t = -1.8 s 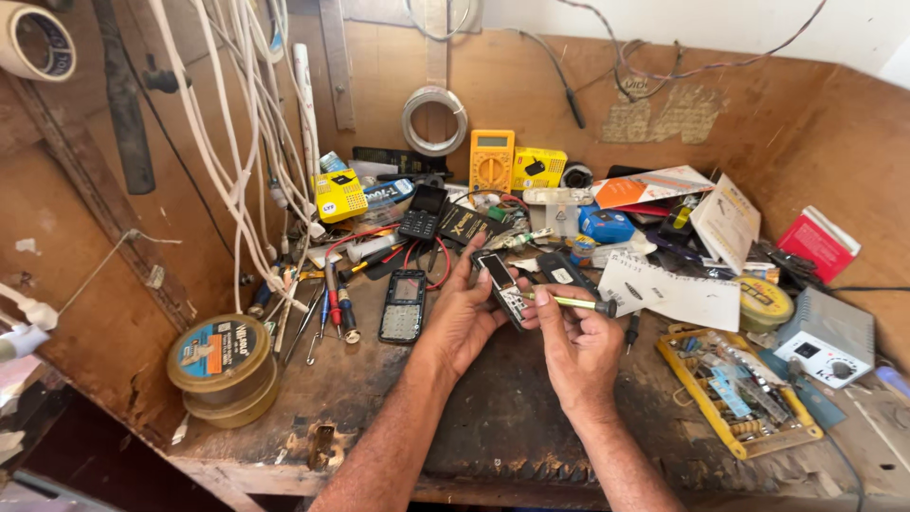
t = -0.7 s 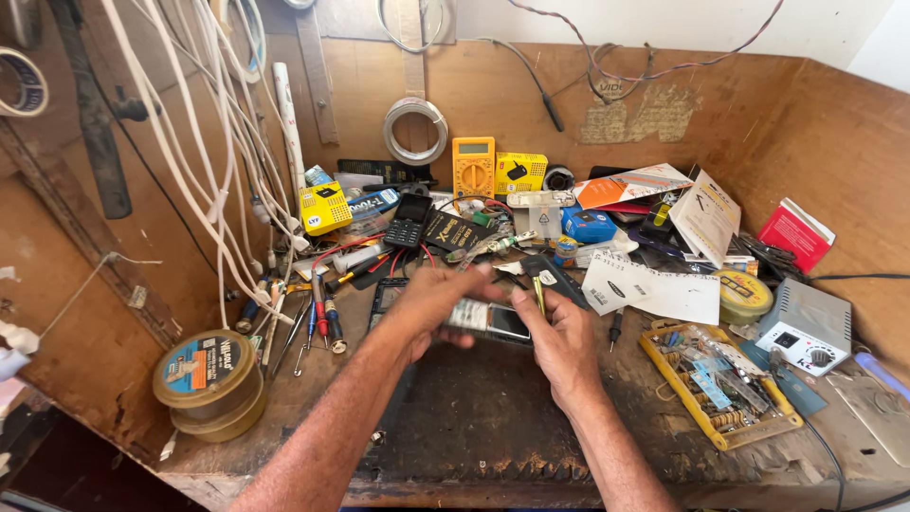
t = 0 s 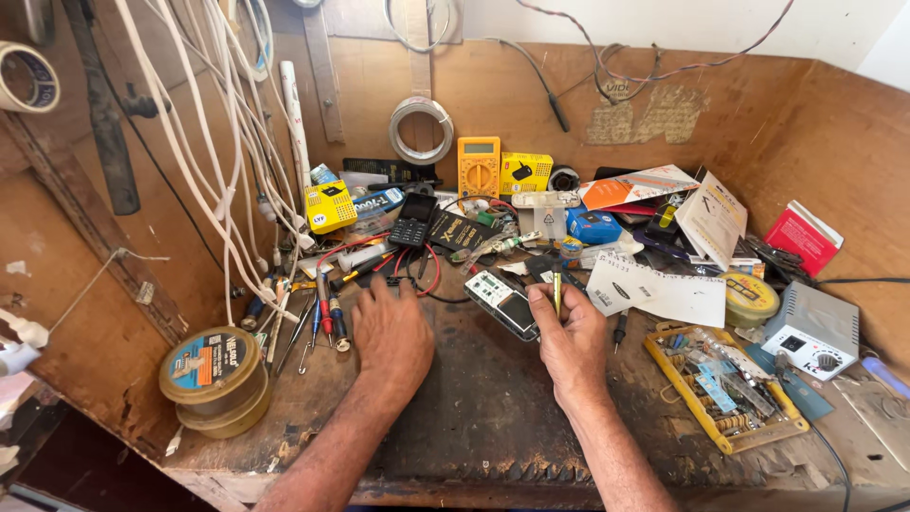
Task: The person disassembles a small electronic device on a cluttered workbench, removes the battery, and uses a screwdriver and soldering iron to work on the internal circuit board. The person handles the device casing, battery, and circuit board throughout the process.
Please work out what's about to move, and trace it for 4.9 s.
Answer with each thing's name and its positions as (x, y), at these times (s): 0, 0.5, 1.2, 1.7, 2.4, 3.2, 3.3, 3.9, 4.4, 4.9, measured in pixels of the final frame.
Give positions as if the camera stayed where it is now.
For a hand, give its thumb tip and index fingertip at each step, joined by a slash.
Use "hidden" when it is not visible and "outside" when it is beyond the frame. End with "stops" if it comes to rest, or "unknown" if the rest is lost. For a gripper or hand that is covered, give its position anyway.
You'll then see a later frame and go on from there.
opened phone with screen and circuit board: (503, 304) (499, 306) (498, 305) (504, 298) (477, 309) (465, 308) (466, 309) (465, 307) (461, 303) (454, 292)
gold precision screwdriver: (557, 292) (552, 290) (551, 290) (555, 296) (527, 303) (559, 296) (559, 297) (538, 305) (528, 295) (527, 283)
black phone front casing with keypad: (384, 293) hidden hidden (367, 283) stops
left hand: (422, 311)/(403, 288) (385, 303)/(379, 271) (378, 266)/(342, 226) (470, 277)/(484, 274) (458, 268)/(461, 266) (470, 274)/(442, 266) (470, 276)/(438, 268) (469, 276)/(436, 270) (464, 270)/(428, 263) (457, 262)/(425, 253)
right hand: (533, 290)/(528, 292) (530, 295)/(524, 295) (529, 291)/(524, 292) (534, 292)/(528, 291) (501, 309)/(507, 307) (544, 290)/(532, 293) (531, 296)/(527, 292) (511, 304)/(511, 303) (503, 298)/(498, 304) (500, 282)/(498, 284)

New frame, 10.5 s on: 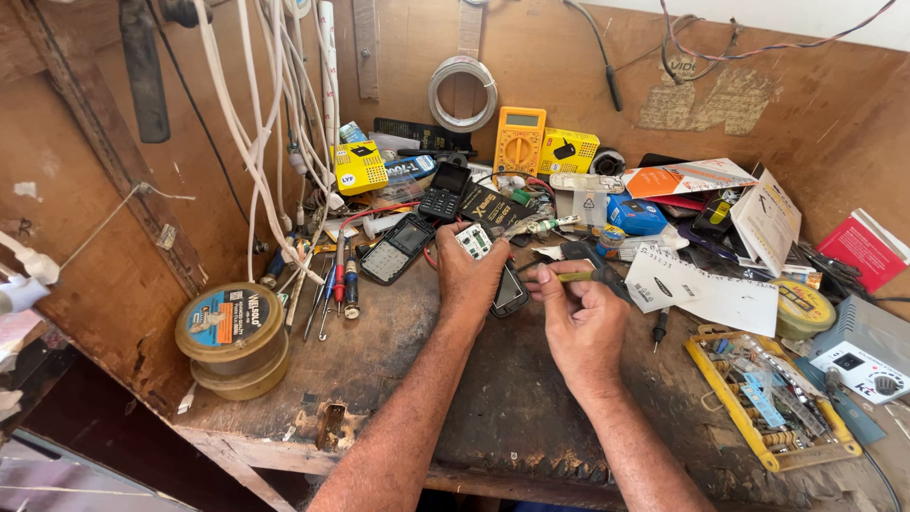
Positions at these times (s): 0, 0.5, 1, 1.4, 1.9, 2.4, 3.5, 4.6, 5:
gold precision screwdriver: (569, 277) (578, 272) (584, 270) (575, 272) (583, 270) (593, 272) (582, 272) (598, 265) (586, 255)
left hand: (503, 244)/(470, 229) (504, 240)/(469, 226) (503, 241)/(472, 225) (503, 241)/(470, 225) (504, 239)/(471, 224) (501, 240)/(467, 226) (502, 239)/(470, 224) (484, 222)/(474, 225) (479, 229)/(490, 232)
right hand: (543, 271)/(536, 279) (553, 266)/(545, 268) (561, 262)/(551, 267) (548, 266)/(545, 268) (560, 262)/(550, 269) (562, 266)/(559, 267) (562, 265)/(552, 277) (565, 259)/(562, 258) (553, 254)/(551, 250)

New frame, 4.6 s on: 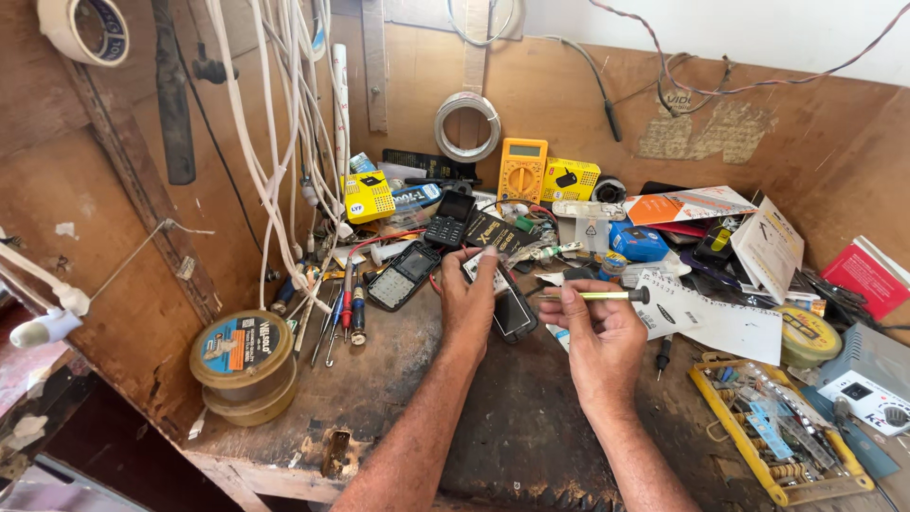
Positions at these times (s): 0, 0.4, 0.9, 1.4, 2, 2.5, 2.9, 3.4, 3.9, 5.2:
opened phone with screen and circuit board: (502, 296) (510, 302) (515, 307) (513, 307) (512, 310) (509, 309) (502, 316) (499, 298) (528, 322) (515, 316)
gold precision screwdriver: (600, 294) (588, 284) (582, 275) (579, 277) (580, 281) (589, 287) (607, 331) (598, 322) (576, 330) (592, 320)
left hand: (489, 252)/(479, 254) (483, 258)/(494, 260) (490, 259)/(502, 263) (485, 259)/(502, 263) (525, 266)/(505, 261) (523, 270)/(499, 256) (500, 268)/(497, 264) (470, 274)/(469, 270) (506, 342)/(502, 318) (530, 321)/(524, 294)
right hand: (568, 289)/(565, 287) (555, 283)/(554, 279) (550, 275)/(550, 271) (548, 273)/(543, 270) (552, 276)/(545, 276) (556, 283)/(552, 282) (587, 320)/(569, 323) (581, 325)/(570, 329) (554, 319)/(565, 349) (570, 308)/(554, 332)

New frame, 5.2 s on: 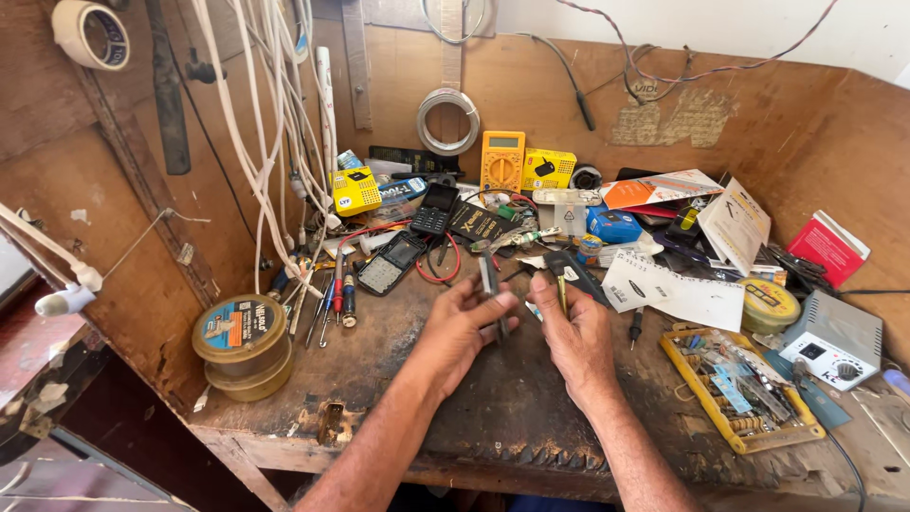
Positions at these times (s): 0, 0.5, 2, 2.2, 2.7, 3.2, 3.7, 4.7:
opened phone with screen and circuit board: (492, 294) (481, 281) (479, 287) (478, 288) (482, 291) (480, 287) (467, 275) (502, 309)
gold precision screwdriver: (562, 294) (539, 305) (551, 313) (547, 312) (540, 317) (534, 315) (562, 288) (552, 295)
left hand: (505, 297)/(501, 274) (498, 292)/(493, 271) (487, 288)/(476, 265) (489, 289)/(480, 270) (481, 293)/(476, 262) (496, 289)/(486, 273) (481, 292)/(455, 239) (503, 331)/(496, 284)
right hand: (541, 284)/(529, 308) (495, 328)/(504, 313) (510, 315)/(514, 313) (505, 319)/(510, 319) (505, 322)/(503, 323) (497, 327)/(498, 321) (544, 295)/(532, 299) (538, 306)/(532, 293)

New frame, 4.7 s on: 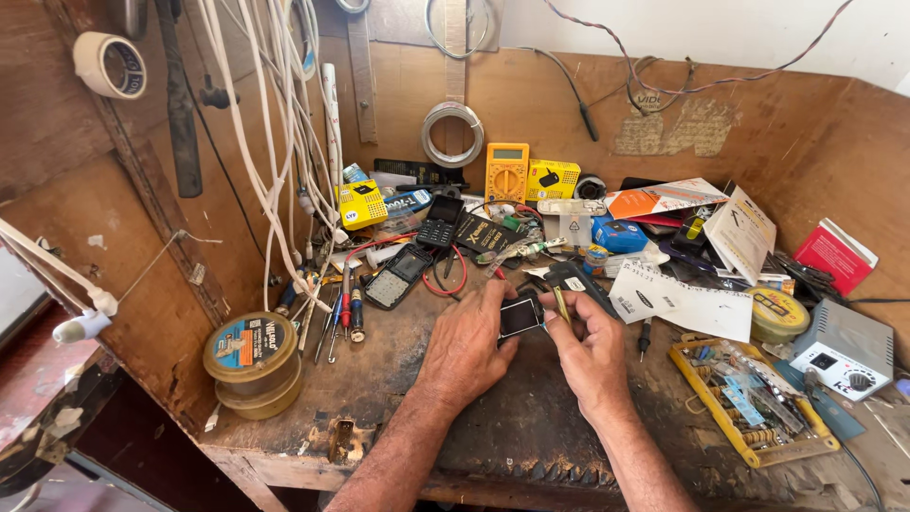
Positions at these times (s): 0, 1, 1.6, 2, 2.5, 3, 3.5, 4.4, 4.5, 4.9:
gold precision screwdriver: (562, 304) (595, 296) (581, 292) (578, 290) (578, 289) (583, 292) stops
right hand: (548, 316)/(542, 302) (608, 280)/(584, 285) (563, 286)/(558, 288) (561, 284)/(555, 291) (561, 284)/(557, 289) (571, 281)/(563, 288) (573, 281)/(566, 287) (569, 283)/(563, 288) (564, 285)/(560, 290) (577, 281)/(568, 286)

